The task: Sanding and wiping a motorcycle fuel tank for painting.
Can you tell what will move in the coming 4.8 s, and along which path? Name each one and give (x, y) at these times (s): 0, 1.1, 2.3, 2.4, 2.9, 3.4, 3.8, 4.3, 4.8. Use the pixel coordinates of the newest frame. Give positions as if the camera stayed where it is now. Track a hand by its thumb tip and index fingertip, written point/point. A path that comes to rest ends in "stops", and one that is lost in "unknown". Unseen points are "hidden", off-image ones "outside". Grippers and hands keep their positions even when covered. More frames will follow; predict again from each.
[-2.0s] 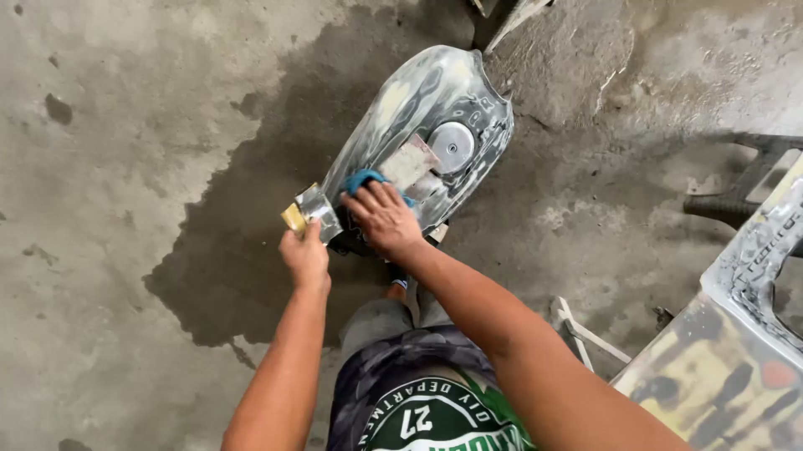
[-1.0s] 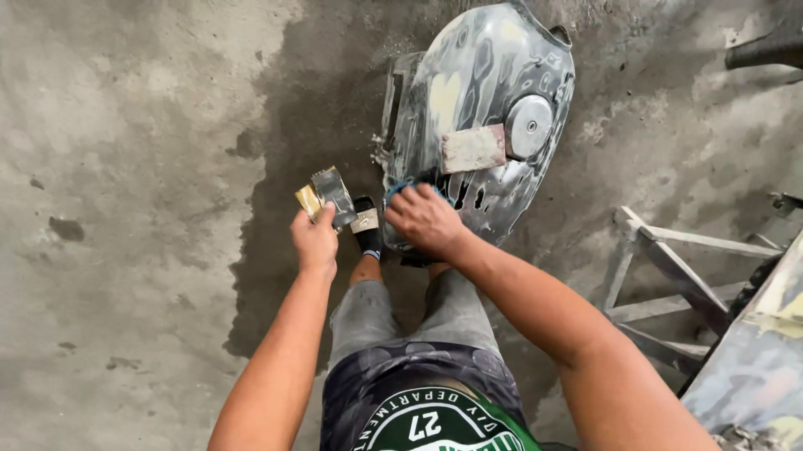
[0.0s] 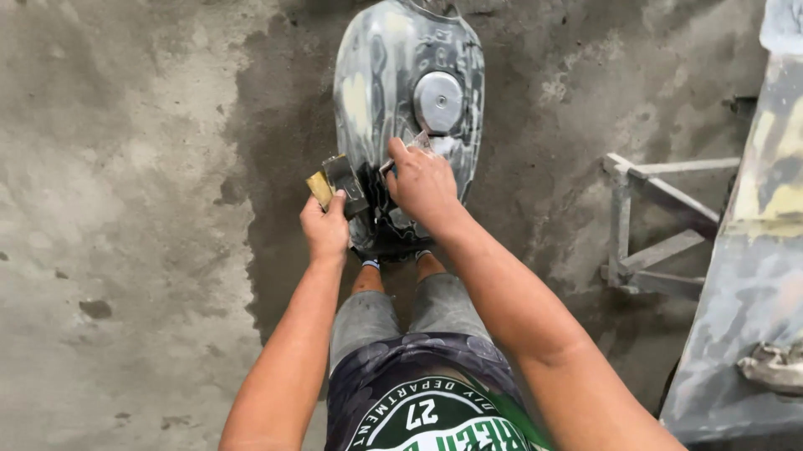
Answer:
sanded motorcycle fuel tank: (409, 123) (409, 123) (409, 123) (409, 123) (409, 123) (409, 123) (409, 123) (409, 123) (384, 123)
blue cloth: hidden (496, 200) (313, 84) (310, 18) (328, 212) (322, 113) (337, 207) (334, 12) outside
folded black and yellow sandpaper: (336, 185) (292, 178) (266, 174) (266, 178) (241, 198) (238, 211) (252, 195) (330, 148) (330, 177)
pinkish-white rectangular sanding block: (408, 150) (751, 208) stops
left hand: (341, 194)/(342, 193) (295, 186)/(291, 182) (263, 183)/(260, 173) (264, 187)/(263, 177) (244, 204)/(243, 197) (238, 217)/(238, 211) (253, 204)/(252, 199) (330, 174)/(322, 142) (365, 210)/(336, 172)
right hand: (396, 175)/(399, 156) (498, 200)/(509, 191) (325, 105)/(315, 93) (311, 47)/(311, 26) (331, 234)/(336, 220) (328, 147)/(334, 138) (356, 230)/(339, 216) (338, 56)/(331, 26) (323, 14)/(338, 7)

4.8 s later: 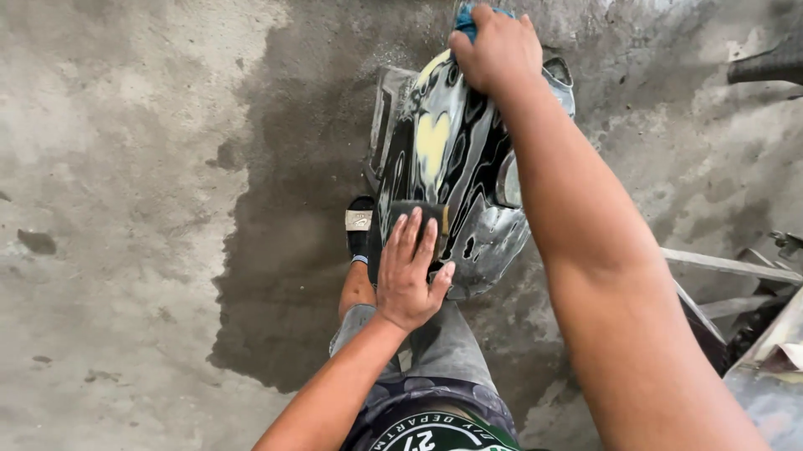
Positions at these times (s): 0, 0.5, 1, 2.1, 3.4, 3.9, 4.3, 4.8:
sanded motorcycle fuel tank: (472, 163) (464, 170) (477, 174) (487, 151) (485, 164) (481, 185) (494, 192) (500, 203)
blue cloth: (472, 20) (480, 56) (470, 108) (468, 206) (454, 174) (439, 70) (440, 133) (592, 134)
folded black and yellow sandpaper: (420, 220) (412, 216) (419, 221) (415, 220) hidden (433, 205) (437, 226) (506, 96)
left hand: (448, 264)/(430, 218) (445, 262)/(423, 216) (446, 260)/(428, 218) (430, 258)/(415, 223) (415, 246)/(404, 210) (464, 260)/(437, 202) (462, 271)/(449, 215) (519, 137)/(506, 83)
right hand: (456, 37)/(470, 31) (476, 73)/(485, 47) (469, 142)/(466, 105) (443, 248)/(452, 212) (429, 211)/(427, 170) (442, 77)/(452, 73) (432, 165)/(422, 153) (579, 143)/(599, 121)

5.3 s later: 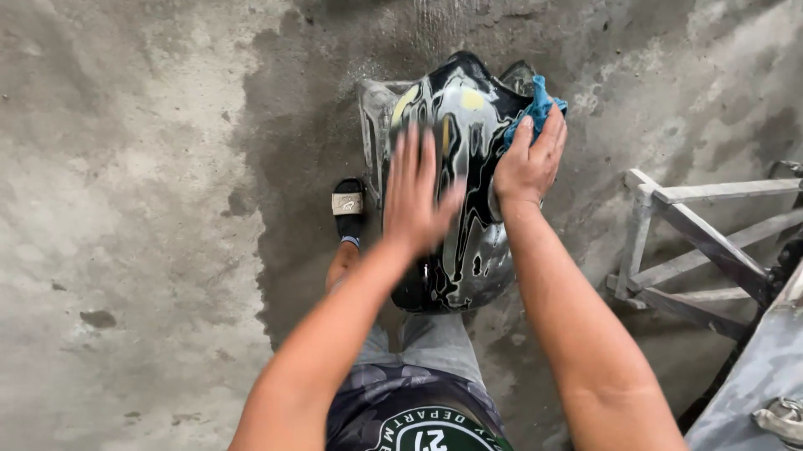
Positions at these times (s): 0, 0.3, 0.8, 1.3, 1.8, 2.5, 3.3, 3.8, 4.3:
sanded motorcycle fuel tank: (464, 184) (457, 178) (450, 173) (451, 181) (449, 180) (443, 177) stops
blue cloth: (537, 113) (528, 103) (474, 104) (479, 107) (480, 107) (470, 108) stops
folded black and yellow sandpaper: (430, 135) (420, 205) (405, 197) (404, 145) (394, 124) (399, 174) (404, 207) (402, 216) (396, 215)
left hand: (463, 184)/(427, 129) (448, 255)/(421, 198) (442, 264)/(409, 207) (414, 176)/(403, 141) (374, 112)/(378, 100) (430, 230)/(410, 187) (417, 239)/(409, 206) (439, 270)/(405, 212) (433, 258)/(395, 204)
right hand: (527, 120)/(553, 103) (519, 112)/(541, 89) (460, 130)/(470, 96) (458, 136)/(466, 104) (456, 137)/(463, 104) (453, 136)/(460, 104) (451, 139)/(458, 106) stops

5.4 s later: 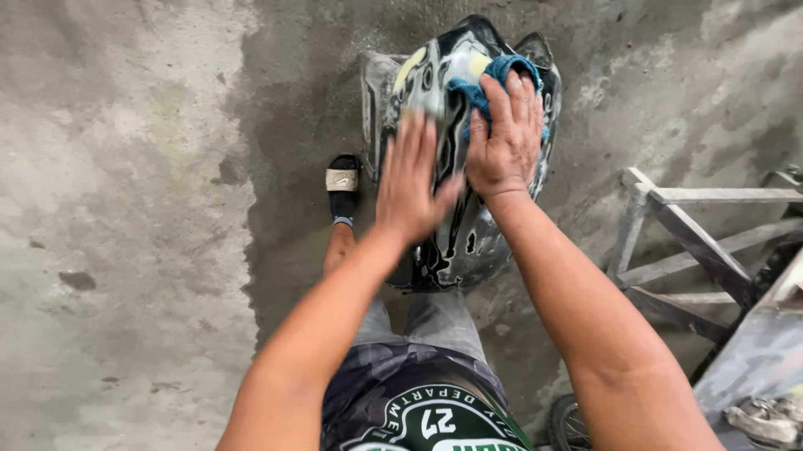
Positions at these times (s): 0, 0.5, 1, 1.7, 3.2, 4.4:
folded black and yellow sandpaper: (418, 123) (420, 109) (415, 105) (407, 153) (413, 164) (422, 171)
left hand: (463, 176)/(429, 115) (465, 168)/(436, 110) (452, 147)/(414, 95) (449, 207)/(406, 151) (455, 227)/(425, 164) (456, 227)/(431, 170)

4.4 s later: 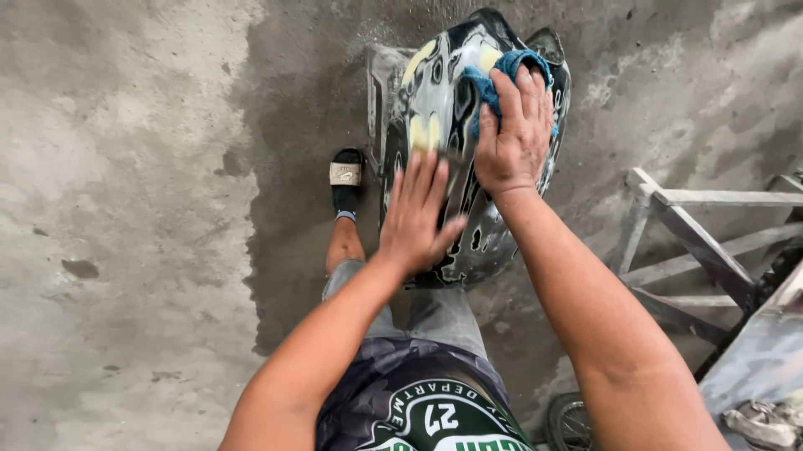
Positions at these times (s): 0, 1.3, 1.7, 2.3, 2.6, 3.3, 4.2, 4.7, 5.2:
blue cloth: (509, 76) (496, 64) (424, 97) (426, 80) (431, 233) (474, 189) stops
folded black and yellow sandpaper: (430, 163) (412, 171) (383, 212) (347, 187) (369, 134) (430, 81) (442, 75) (436, 75) (417, 75)
left hand: (464, 220)/(440, 162) (434, 209)/(412, 168) (374, 229)/(373, 213) (331, 201)/(334, 182) (370, 152)/(365, 123) (454, 128)/(425, 74) (474, 142)/(441, 80) (470, 132)/(433, 68) (457, 119)/(414, 64)
right hand: (486, 107)/(497, 73) (471, 103)/(482, 64) (407, 150)/(410, 131) (405, 120)/(405, 98) (432, 266)/(411, 248) (456, 221)/(460, 190) (451, 214)/(459, 183) stops

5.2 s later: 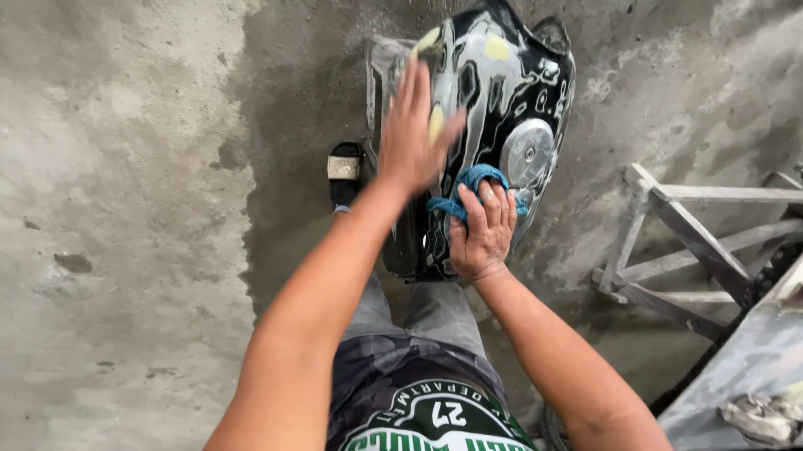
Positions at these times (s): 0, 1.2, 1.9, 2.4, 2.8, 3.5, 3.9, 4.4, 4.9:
sanded motorcycle fuel tank: (479, 143) (493, 137) (480, 154) (474, 174) (484, 186) (478, 176) (478, 176) (485, 171) (478, 177)
blue cloth: (481, 187) (483, 187) (533, 100) (534, 78) (528, 92) (532, 77) (531, 77) (534, 71) (528, 79)
folded black and yellow sandpaper: (422, 73) (441, 141) (479, 31) (472, 52) (469, 105) (464, 53) (467, 51) (473, 67) (441, 49)
left hand: (462, 117)/(418, 61) (474, 207)/(447, 144) (525, 80)/(481, 27) (512, 99)/(470, 50) (514, 173)/(474, 111) (512, 96)/(460, 54) (511, 90)/(460, 52) (500, 108)/(464, 55) (435, 61)/(443, 26)
right hand: (454, 218)/(463, 187) (455, 217)/(462, 187) (515, 118)/(534, 92) (520, 91)/(539, 65) (515, 94)/(533, 72) stops

